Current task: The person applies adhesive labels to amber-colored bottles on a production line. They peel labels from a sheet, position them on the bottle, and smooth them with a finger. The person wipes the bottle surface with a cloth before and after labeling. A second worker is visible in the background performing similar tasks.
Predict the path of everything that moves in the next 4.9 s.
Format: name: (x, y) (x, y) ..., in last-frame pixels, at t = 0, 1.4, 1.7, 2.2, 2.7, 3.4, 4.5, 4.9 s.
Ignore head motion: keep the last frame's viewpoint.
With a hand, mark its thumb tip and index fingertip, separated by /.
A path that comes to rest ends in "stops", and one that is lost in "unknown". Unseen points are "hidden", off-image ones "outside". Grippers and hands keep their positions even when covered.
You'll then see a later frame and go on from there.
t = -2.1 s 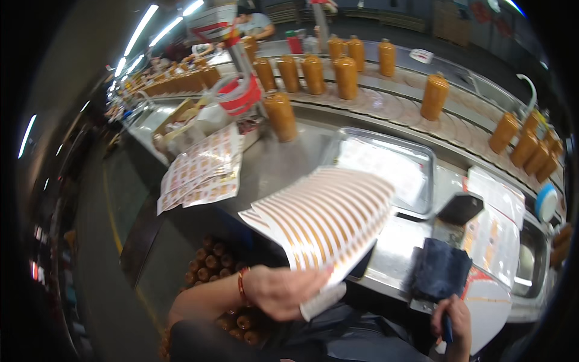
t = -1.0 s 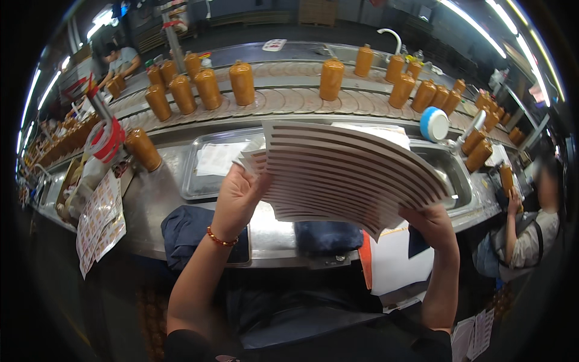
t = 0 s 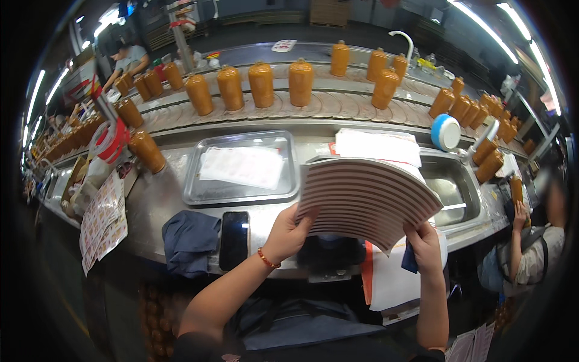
stack of gold-striped label sheets: (364, 201) (432, 191) stops
amber bottle: (261, 85) (261, 85) (261, 85) (347, 81) (303, 87) (320, 214) (353, 86) (376, 97)
amber bottle: hidden hidden hidden (178, 99) (178, 99) (178, 99) (222, 98) (236, 99)
small blue squeegee: (411, 258) (464, 187) (420, 147) (382, 91) (437, 134) (375, 237) (362, 108) (377, 122)
left hand: (315, 212)/(321, 205) (287, 297)/(266, 265) (296, 295)/(279, 267) (304, 300)/(294, 281) (292, 260)/(278, 219) (341, 208)/(312, 180) (236, 91)/(205, 87) (247, 92)/(221, 87)
right hand: (403, 226)/(399, 221) (458, 165)/(459, 165) (405, 126)/(408, 126) (370, 73)/(381, 66) (414, 99)/(416, 99) (344, 209)/(343, 189) (352, 87)/(371, 74) (369, 99)/(389, 88)

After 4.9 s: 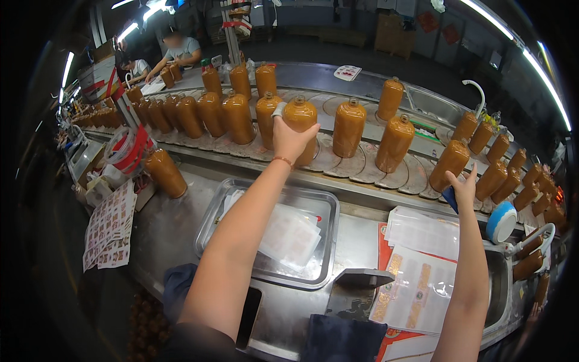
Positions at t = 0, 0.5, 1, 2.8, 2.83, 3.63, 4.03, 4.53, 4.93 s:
amber bottle: (300, 130) (337, 351) (344, 338) (363, 326) (362, 328) (363, 320) stops
thin gold label strip: hidden hidden hidden (408, 360) outside outside outside outside (360, 360)
small blue squeegee: (451, 198) outside (385, 356) outside outside outside outside stops
left hand: (317, 125)/(284, 107) (360, 336)/(345, 268) (353, 304)/(346, 282) (342, 361)/(345, 322) outside/(347, 326) outside/(351, 342) outside/(353, 337) outside/(352, 336) unknown
right hand: (451, 170)/(473, 160) (355, 358)/(374, 299) (361, 336)/(357, 311) outside/(418, 361) outside outside outside stops

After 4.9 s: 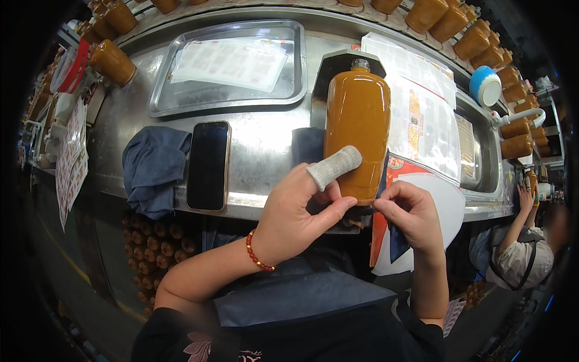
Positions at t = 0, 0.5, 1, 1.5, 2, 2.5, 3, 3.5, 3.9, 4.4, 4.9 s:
right hand: (376, 203)/(379, 206) (373, 201)/(377, 205) (378, 200)/(382, 204) (375, 197)/(383, 203) (373, 200)/(378, 205) (382, 210)/(388, 213) (387, 210)/(392, 213) (385, 207)/(389, 209) (381, 204)/(384, 206) (370, 201)/(374, 205) (371, 205)/(378, 208)

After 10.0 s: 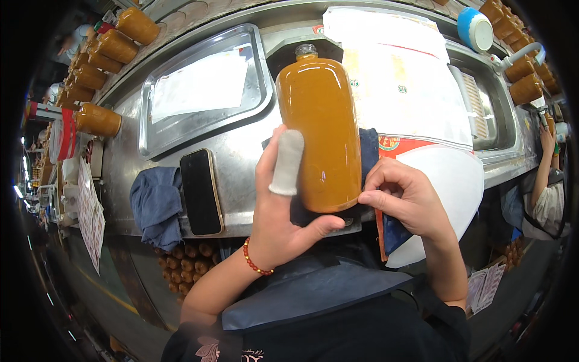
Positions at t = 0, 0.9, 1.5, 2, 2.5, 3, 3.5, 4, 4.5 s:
left hand: (343, 220)/(300, 140) (324, 211)/(286, 136) (348, 216)/(315, 142) (342, 215)/(299, 137) (342, 216)/(293, 136) (329, 214)/(287, 141) (332, 209)/(293, 146) (322, 223)/(290, 172) (318, 219)/(328, 210)
right hand: (360, 197)/(371, 198) (363, 203)/(375, 204) (360, 197)/(371, 197) (361, 202)/(372, 203) (360, 198)/(371, 199) (367, 190)/(369, 179) (358, 203)/(359, 165) (357, 202)/(358, 164) (367, 185)/(361, 158)

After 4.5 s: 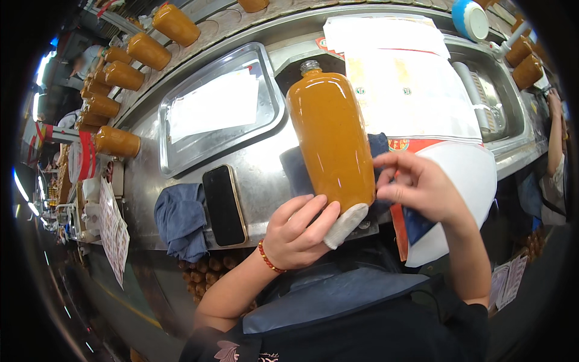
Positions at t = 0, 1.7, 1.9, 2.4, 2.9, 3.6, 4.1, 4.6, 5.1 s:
small blue squeegee: (417, 224) (369, 159) (385, 146) (392, 161) (371, 175) (390, 162) (389, 160) stops
left hand: (336, 224)/(344, 214) (323, 222)/(337, 209) (308, 226)/(327, 216) (335, 205)/(337, 188) (320, 219)/(340, 212) (331, 216)/(301, 170) (329, 209)/(300, 166) (331, 209)/(302, 165) (335, 208)/(301, 162)
right hand: (380, 187)/(372, 162) (305, 127)/(330, 104) (327, 118)/(322, 104) (330, 136)/(332, 104) (308, 150)/(334, 102) (327, 128)/(325, 105) (327, 129)/(328, 108) (330, 128)/(330, 107) (332, 127)/(330, 105)

